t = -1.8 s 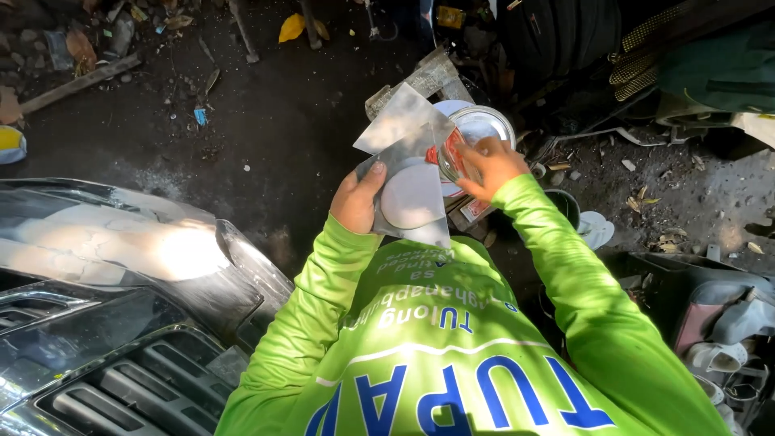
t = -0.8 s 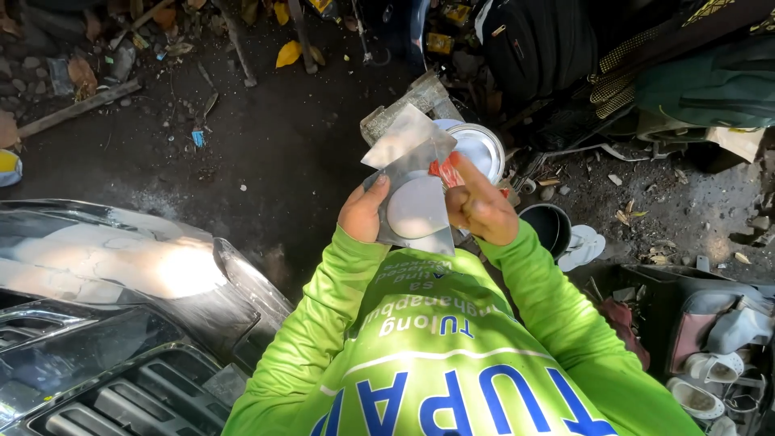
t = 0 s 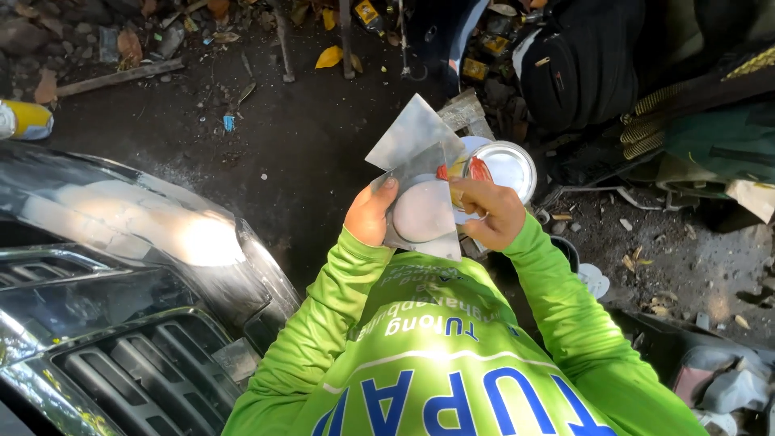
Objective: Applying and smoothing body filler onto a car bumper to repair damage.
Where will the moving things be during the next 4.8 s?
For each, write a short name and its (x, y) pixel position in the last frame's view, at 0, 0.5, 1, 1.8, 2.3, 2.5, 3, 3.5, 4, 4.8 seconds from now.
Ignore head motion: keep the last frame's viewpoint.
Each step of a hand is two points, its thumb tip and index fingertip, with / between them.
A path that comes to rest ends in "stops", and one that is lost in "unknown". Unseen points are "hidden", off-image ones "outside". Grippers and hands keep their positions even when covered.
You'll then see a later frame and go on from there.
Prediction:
metal spreader with a blob of filler: (423, 208) (417, 208) (407, 209) (420, 234) (372, 214) (357, 220) (323, 212) (338, 210) (326, 212) (330, 208)
plain metal spreader: (412, 133) (397, 138) (365, 151) (384, 166) (400, 129) (356, 182) (357, 218) (364, 216) (362, 200) (345, 203)
left hand: (389, 181)/(407, 177) (378, 187)/(398, 172) (361, 197)/(385, 179) (383, 219)/(401, 214) (337, 228)/(341, 213) (340, 237)/(329, 212) (323, 239)/(309, 210) (313, 229)/(321, 215) (304, 225)/(307, 207) (313, 225)/(313, 206)
right hand: (455, 233)/(443, 189) (485, 181)/(437, 156) (425, 199)/(406, 148) (424, 126)/(384, 137) (453, 85)/(391, 100) (388, 200)/(350, 168) (392, 257)/(356, 252) (395, 232)/(362, 221) (392, 238)/(360, 229) (388, 242)/(351, 241)

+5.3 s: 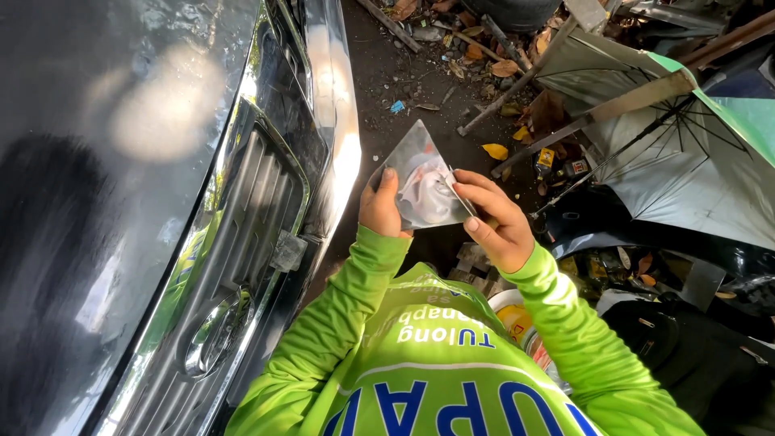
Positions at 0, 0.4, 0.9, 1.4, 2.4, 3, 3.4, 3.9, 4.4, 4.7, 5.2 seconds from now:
metal spreader with a blob of filler: (420, 182) (439, 170) (404, 158) (418, 181) (426, 180) (448, 165) (409, 156) (421, 178) (433, 181) (438, 174) (425, 189)
plain metal spreader: (461, 199) (469, 161) (449, 201) (488, 179) (462, 185) (477, 166) (451, 199) (493, 171) (481, 188) (468, 190) (473, 209)
left hand: (388, 170)/(405, 161) (423, 193)/(429, 167) (388, 180)/(383, 154) (382, 169)/(394, 169) (405, 174)/(411, 166) (431, 191)/(433, 167) (396, 177)/(391, 150) (386, 167)/(398, 168) (416, 178)/(416, 166) (424, 180)/(429, 170) (393, 177)/(403, 168)
right hand: (470, 222)/(459, 188) (469, 205)/(458, 170) (458, 249)/(438, 226) (488, 214)/(478, 185) (464, 238)/(450, 206) (479, 208)/(468, 171) (459, 245)/(439, 220) (491, 211)/(480, 181) (470, 238)/(459, 210) (468, 237)/(458, 200) (483, 236)/(470, 203)

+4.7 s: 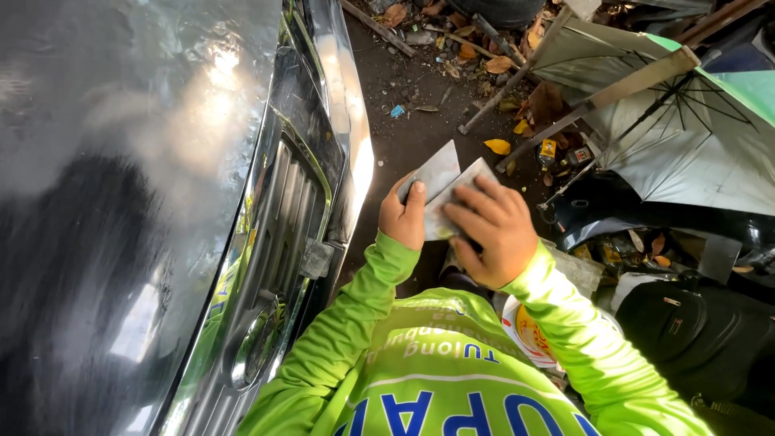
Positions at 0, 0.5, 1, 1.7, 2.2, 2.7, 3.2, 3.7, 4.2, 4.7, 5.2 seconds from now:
metal spreader with a blob of filler: (434, 179) (421, 194) (438, 175) (419, 187) (429, 178) (430, 186) (451, 175) (438, 187) (427, 181) (428, 185) (427, 191)
plain metal spreader: (463, 194) (469, 212) (459, 199) (466, 190) (459, 189) (465, 199) (479, 173) (473, 202) (483, 197) (471, 193) (468, 211)
left hand: (419, 185)/(424, 175) (389, 183)/(399, 173) (425, 197)/(428, 171) (399, 178)/(408, 175) (414, 183)/(419, 174) (404, 178)/(416, 177) (437, 196)/(440, 169) (420, 180)/(423, 173) (411, 175)/(409, 164) (412, 180)/(416, 170) (396, 181)/(409, 174)
right hand: (464, 240)/(454, 204) (479, 239)/(465, 207) (458, 251)/(439, 223) (478, 232)/(466, 199) (463, 232)/(449, 202) (478, 228)/(466, 194) (477, 218)/(467, 187) (484, 260)/(470, 234) (475, 239)/(456, 214) (466, 238)/(450, 210) (480, 234)/(470, 205)

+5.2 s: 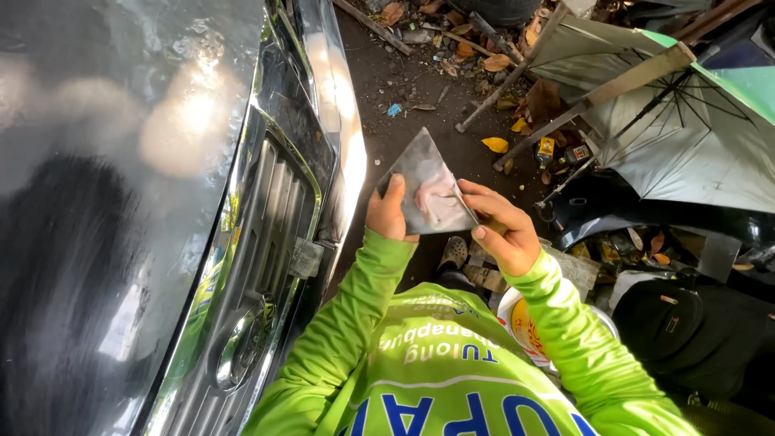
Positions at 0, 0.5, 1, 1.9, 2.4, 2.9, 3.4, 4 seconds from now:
metal spreader with a blob of filler: (426, 188) (443, 165) (445, 175) (428, 174) (430, 180) (443, 162) (445, 179) (425, 171)
plain metal spreader: (467, 208) (468, 184) (487, 204) (473, 181) (465, 198) (468, 174) (486, 194) (472, 174)
left hand: (394, 178)/(407, 170) (431, 182)/(434, 158) (411, 162)/(420, 155) (412, 170)/(413, 160) (399, 168)/(411, 160) (430, 181)/(433, 158) (416, 166)/(426, 163) (407, 167)/(408, 157)
right hand: (480, 231)/(469, 202) (462, 235)/(445, 207) (501, 225)/(497, 194) (465, 233)/(447, 209) (475, 225)/(466, 193) (466, 223)/(452, 192) (491, 234)/(484, 207) (470, 222)/(456, 191)

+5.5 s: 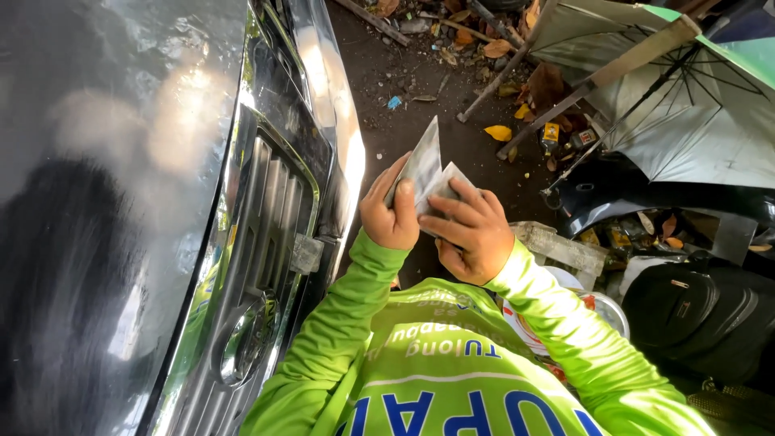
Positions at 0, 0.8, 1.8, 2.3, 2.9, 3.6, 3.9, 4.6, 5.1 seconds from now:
metal spreader with a blob of filler: (420, 163) (420, 172) (432, 183) (443, 174) (438, 183) (438, 198) (424, 183) (420, 172) (430, 164)
plain metal spreader: (446, 190) (475, 181) (462, 189) (480, 164) (479, 209) (500, 170) (480, 192) (458, 222) (457, 185)
left hand: (404, 179)/(408, 155) (403, 167)/(402, 157) (407, 173)/(415, 166) (428, 191)/(430, 169) (406, 169)/(417, 165) (409, 189)/(420, 186) (393, 174)/(402, 170) (385, 163)/(397, 154) (414, 180)/(420, 158)
right hand: (451, 241)/(426, 217) (468, 236)/(446, 208) (472, 230)/(459, 198) (486, 207)/(478, 174) (485, 243)/(481, 215) (535, 195)/(522, 143) (508, 212)/(466, 172) (493, 229)/(472, 193) (455, 246)/(433, 216)

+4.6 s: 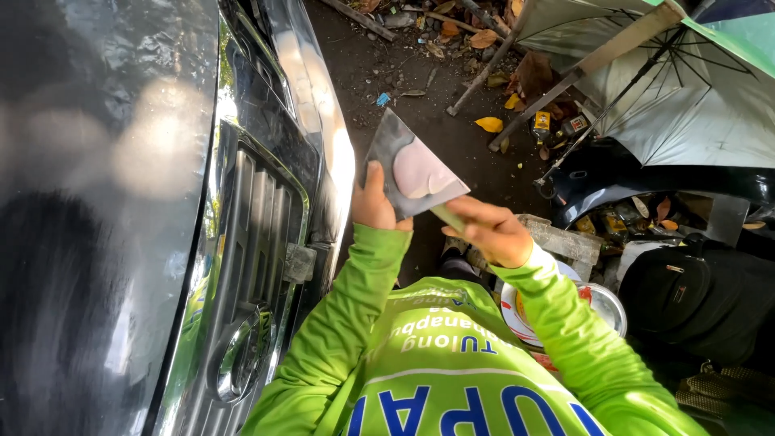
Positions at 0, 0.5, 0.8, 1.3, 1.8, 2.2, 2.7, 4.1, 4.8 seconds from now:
metal spreader with a blob of filler: (409, 170) (415, 162) (418, 164) (409, 148) (414, 171) (422, 153) (422, 177) (420, 157) (406, 170)
plain metal spreader: (451, 218) (444, 181) (451, 187) (451, 177) (457, 183) (454, 169) (464, 200) (452, 178) (469, 185)
left hand: (373, 163)/(385, 153) (401, 180)/(405, 157) (402, 170)/(401, 155) (392, 165)/(388, 147) (377, 160)/(387, 151) (410, 174)/(412, 150) (388, 169)/(401, 160) (405, 175)/(406, 152) (369, 161)/(384, 152)
right hand: (486, 222)/(463, 187) (448, 242)/(422, 215) (467, 241)/(446, 214) (459, 224)/(437, 197) (480, 220)/(463, 187) (455, 221)/(431, 191) (479, 224)/(464, 194) (453, 234)/(427, 206) (474, 226)/(458, 197)

